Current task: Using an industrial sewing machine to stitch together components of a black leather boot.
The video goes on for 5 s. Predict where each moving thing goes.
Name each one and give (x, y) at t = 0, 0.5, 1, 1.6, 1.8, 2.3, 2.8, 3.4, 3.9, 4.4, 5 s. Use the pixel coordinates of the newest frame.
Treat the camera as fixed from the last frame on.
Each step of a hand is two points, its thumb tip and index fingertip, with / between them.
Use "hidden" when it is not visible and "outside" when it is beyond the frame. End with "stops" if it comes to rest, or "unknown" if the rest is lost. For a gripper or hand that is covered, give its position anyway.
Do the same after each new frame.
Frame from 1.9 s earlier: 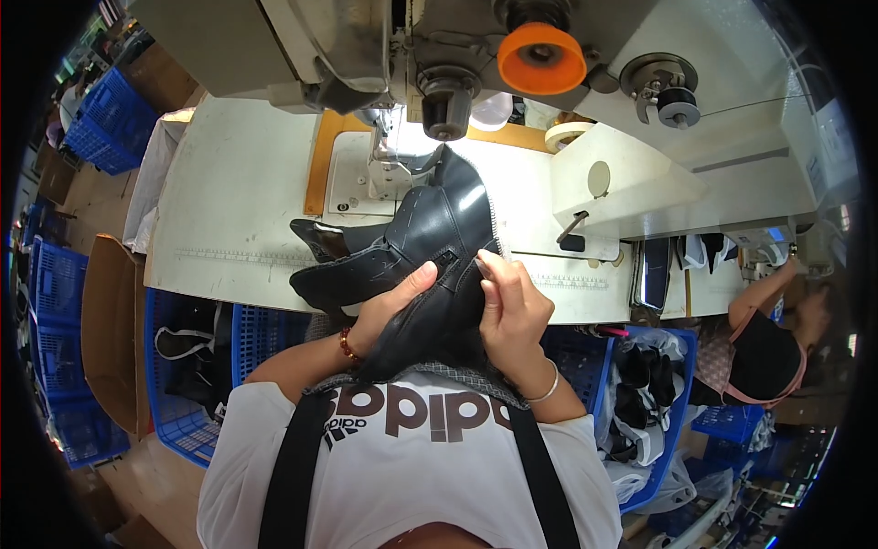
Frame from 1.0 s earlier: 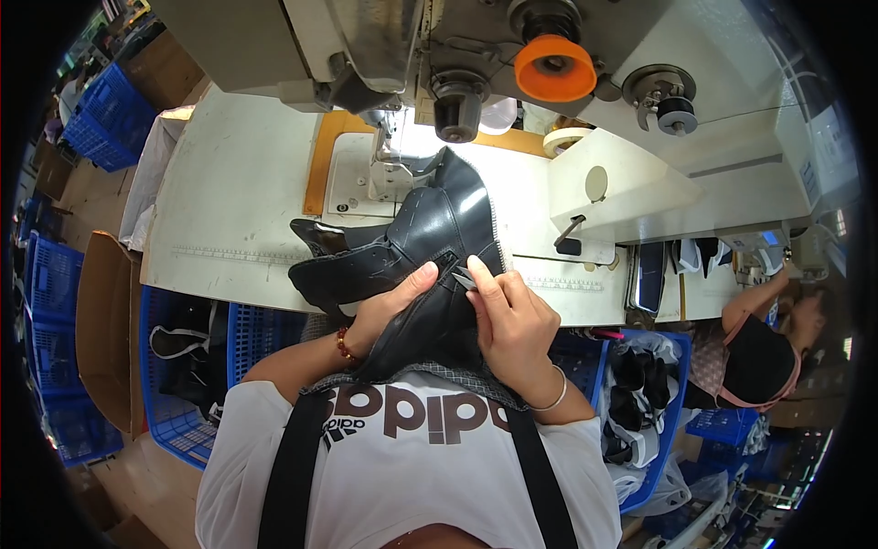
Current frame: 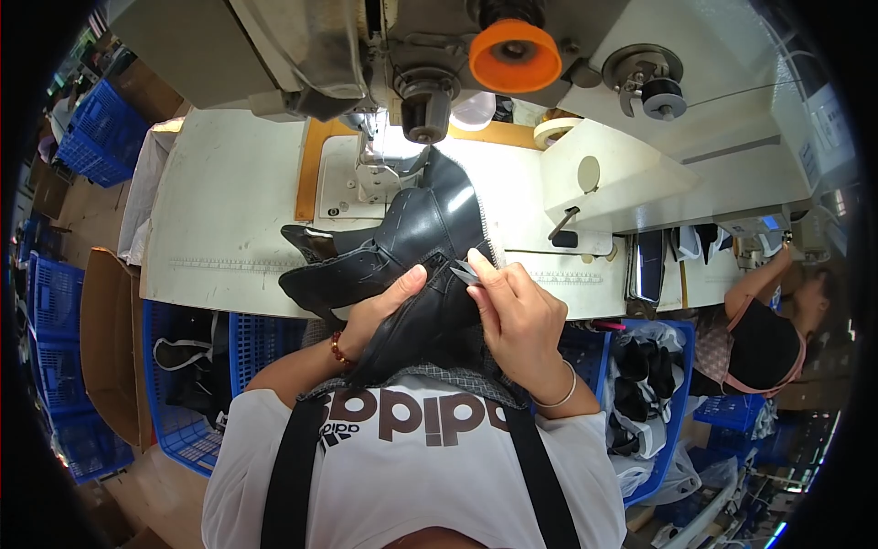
black leather boot upper: (414, 254) (415, 254) (407, 257) (403, 240) (400, 250) (409, 247) stops
left hand: (414, 264)/(446, 271) (417, 266)/(445, 272) (386, 253)/(440, 271) (384, 247)/(437, 262) (389, 250)/(433, 261) (398, 257)/(441, 266) (395, 260)/(435, 269) (404, 263)/(439, 267) stops
right hand: (474, 289)/(473, 254) (472, 290)/(470, 257) (458, 289)/(456, 252) (454, 286)/(452, 248) (450, 284)/(455, 252) (470, 288)/(467, 257) (468, 285)/(467, 255) (470, 291)/(464, 256) (474, 291)/(466, 256) (477, 290)/(460, 260) (468, 290)/(470, 256)

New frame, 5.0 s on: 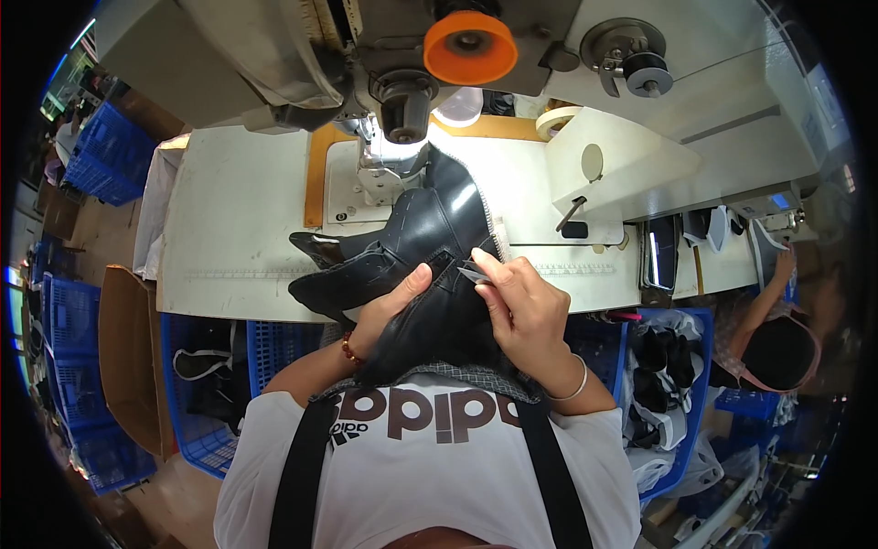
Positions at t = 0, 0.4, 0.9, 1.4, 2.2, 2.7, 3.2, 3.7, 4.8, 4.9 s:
black leather boot upper: (417, 253) (417, 254) (418, 257) (422, 256) (423, 249) (427, 256) (424, 257) (422, 254) (342, 287) (342, 278)
metal thread snips: (476, 276) (472, 276) (470, 267) (476, 285) (477, 349) (489, 279) (477, 271) (493, 269) (406, 348) (400, 350)
left hand: (413, 262)/(457, 269) (416, 264)/(449, 267) (415, 264)/(455, 269) (421, 265)/(452, 273) (425, 260)/(455, 270) (428, 262)/(460, 274) (423, 265)/(457, 268) (420, 263)/(454, 269) (380, 354)/(323, 295) (361, 344)/(316, 288)
right hand: (478, 287)/(478, 253) (481, 285)/(475, 254) (475, 282)/(472, 253) (471, 276)/(466, 257) (475, 306)/(469, 299) (480, 295)/(502, 265) (480, 286)/(484, 254) (483, 286)/(501, 256) (359, 352)/(382, 308) (356, 352)/(376, 310)

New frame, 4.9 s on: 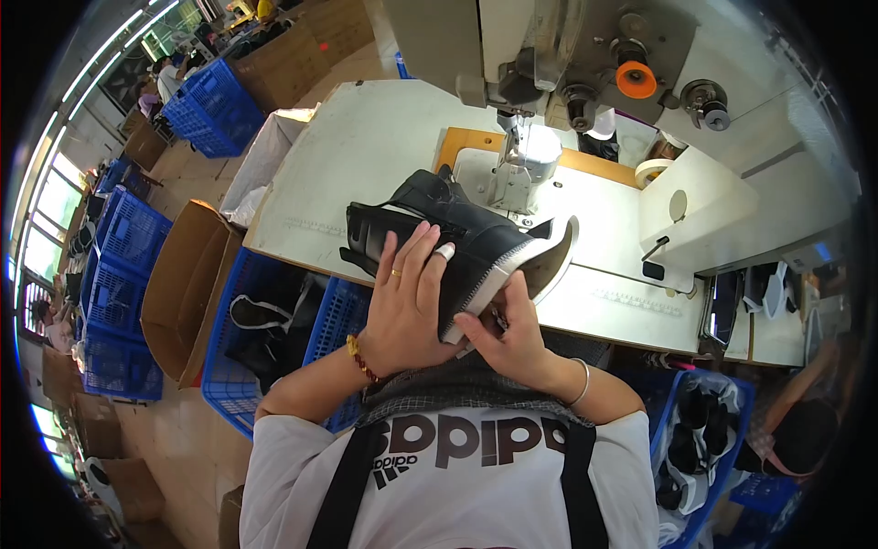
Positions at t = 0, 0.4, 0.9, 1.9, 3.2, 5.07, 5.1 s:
black leather boot upper: (464, 248) (472, 276) (502, 337) (495, 343) (509, 359) stops
metal thread snips: (494, 327) (505, 255) (526, 309) hidden (546, 338) (524, 345) (528, 344)
left hand: (457, 316)/(445, 245) (411, 217)/(433, 180) (436, 242)/(477, 242) (482, 288)/(481, 262) (522, 311)/(537, 297) (522, 319)/(532, 313) (520, 320)/(530, 314)
right hand: (454, 318)/(482, 287) (489, 271)/(507, 231) (546, 334)/(544, 290) (533, 331)/(532, 297) (563, 357)/(564, 333) (541, 360)/(543, 349) (540, 361)/(542, 349)

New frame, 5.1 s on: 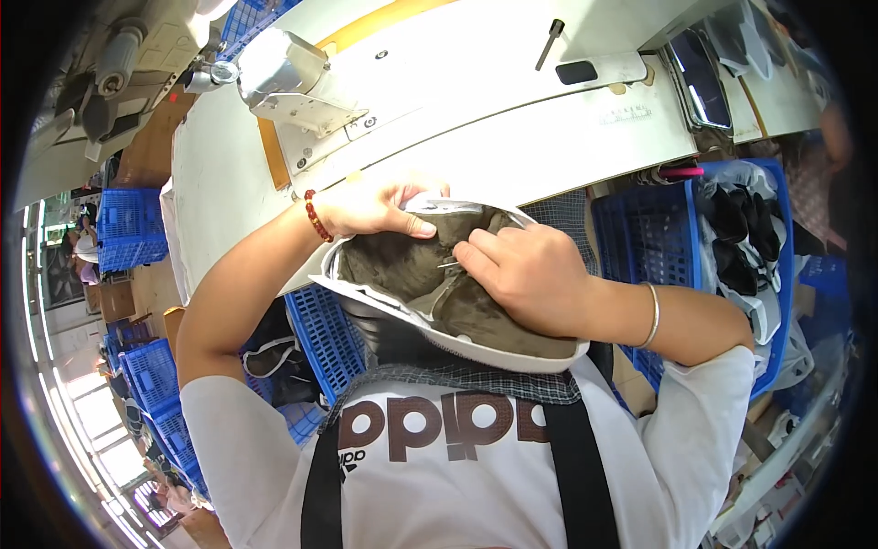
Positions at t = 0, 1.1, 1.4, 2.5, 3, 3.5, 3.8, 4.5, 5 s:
black leather boot upper: (442, 291) (452, 287) (469, 287) (482, 293) (490, 290) (491, 287) (488, 288) (476, 286) (474, 286)
metal thread snips: (453, 264) (475, 258) (516, 270) (500, 274) (506, 209) hidden hidden hidden hidden
left hand: (434, 236)/(445, 218) (453, 228)/(458, 197) (453, 218)/(459, 185) (462, 206)/(473, 175) (431, 288)/(441, 264) (464, 255)/(471, 240) (443, 248)/(454, 234) (451, 229)/(446, 228) (447, 225)/(449, 227)
right hand: (482, 274)/(475, 259) (488, 269)/(478, 245) (516, 248)/(519, 238) (507, 253)/(501, 246) (539, 213)/(533, 194) (534, 202)/(528, 192) (513, 207)/(513, 205) (485, 203)/(485, 192) (476, 203)/(477, 192)

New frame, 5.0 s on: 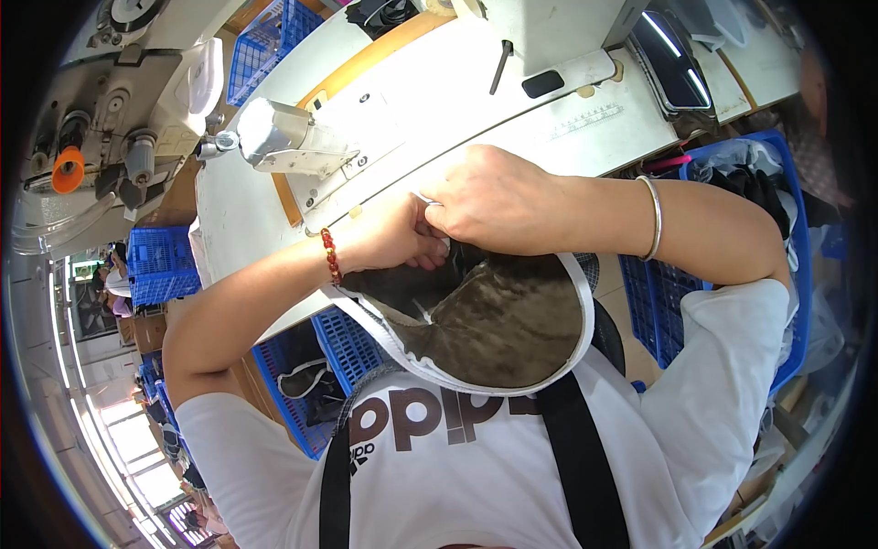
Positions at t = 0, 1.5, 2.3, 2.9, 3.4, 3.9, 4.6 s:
black leather boot upper: (466, 299) (459, 296) (467, 264) (469, 246) (277, 350) (209, 220) (316, 105)
metal thread snips: hidden (479, 205) hidden hidden (491, 131) (546, 110) (546, 110)
left hand: (440, 246)/(443, 247) (324, 172)/(328, 161) (406, 219)/(419, 213) (423, 195)/(428, 201) (173, 333)/(175, 308) (152, 246)/(146, 223) (244, 98)/(240, 80)
right hand: (458, 224)/(457, 214) (503, 196)/(500, 175) (468, 240)/(466, 229) (476, 231)/(475, 226) (489, 143)/(498, 121) (489, 135)/(489, 128) (313, 40)/(302, 30)

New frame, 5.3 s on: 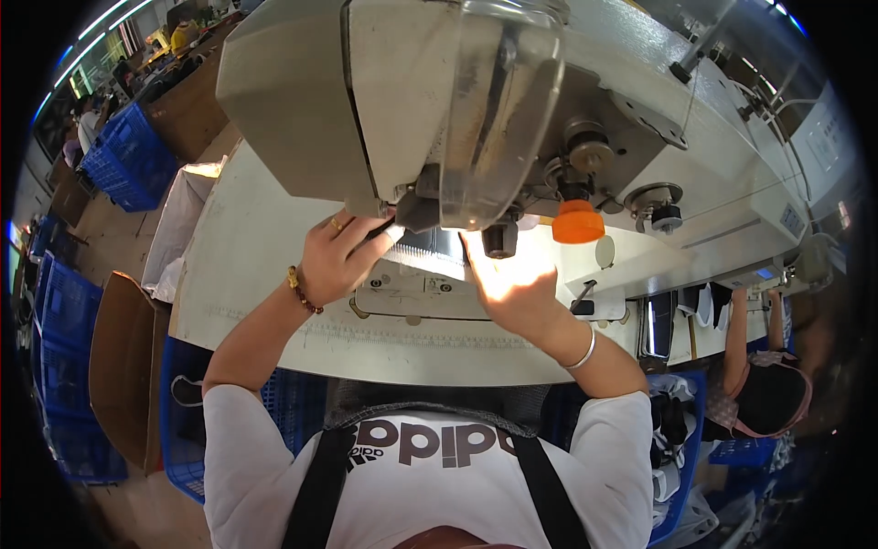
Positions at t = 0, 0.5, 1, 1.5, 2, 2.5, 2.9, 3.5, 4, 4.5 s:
black leather boot upper: (431, 250) (431, 260) (423, 271) (442, 274) (449, 276) (444, 276) (449, 278) (452, 273) (458, 272) (459, 274)
left hand: (380, 238)/(391, 232) (388, 249)/(400, 237) (379, 265)/(398, 253) (415, 269)/(431, 254) (413, 273)/(409, 275) (412, 265)/(426, 253) (415, 265)/(436, 249) (413, 265)/(431, 242) (418, 273)/(431, 261) (417, 277)/(434, 267)
right hand: (483, 256)/(469, 229) (484, 288)/(474, 261) (449, 300)/(455, 264) (473, 259)/(470, 237) (491, 259)/(482, 241) (498, 223)/(478, 204) (495, 233)/(485, 214) (492, 267)/(485, 238) (815, 295)/(820, 285) (811, 220)/(801, 215)

